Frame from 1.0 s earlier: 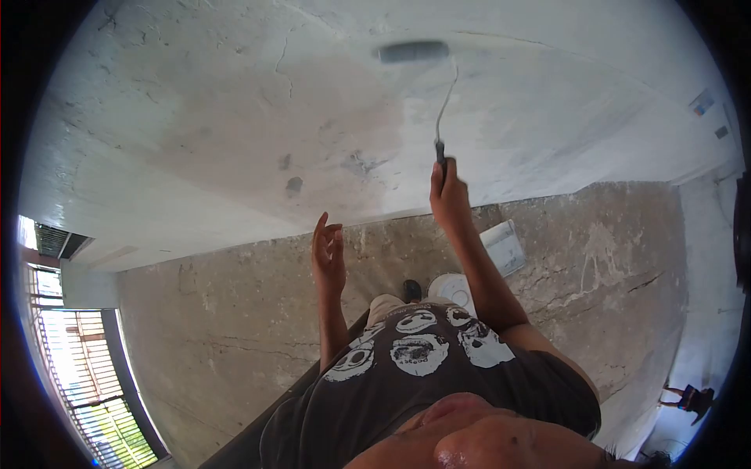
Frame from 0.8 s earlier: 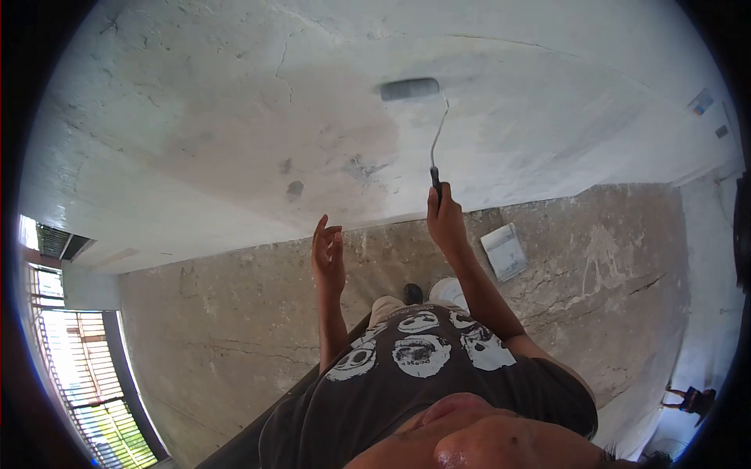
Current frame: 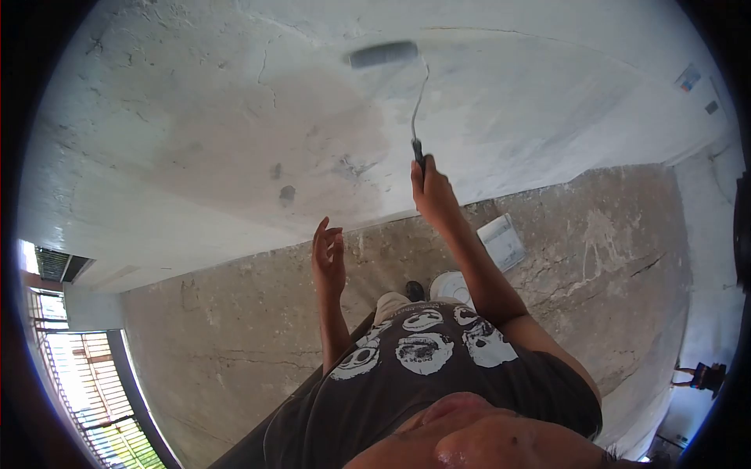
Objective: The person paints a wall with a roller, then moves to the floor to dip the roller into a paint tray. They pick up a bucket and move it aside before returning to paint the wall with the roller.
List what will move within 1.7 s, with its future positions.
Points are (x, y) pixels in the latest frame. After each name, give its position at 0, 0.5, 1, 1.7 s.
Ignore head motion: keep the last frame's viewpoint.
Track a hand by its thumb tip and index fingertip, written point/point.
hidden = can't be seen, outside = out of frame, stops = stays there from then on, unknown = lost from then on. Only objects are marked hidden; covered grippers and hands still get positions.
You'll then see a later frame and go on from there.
small paint roller with dark handle: (386, 54) (382, 53) (398, 152) (392, 144)
right hand: (414, 167)/(422, 173) (409, 168)/(419, 172) (416, 215)/(422, 222) (412, 209)/(416, 213)

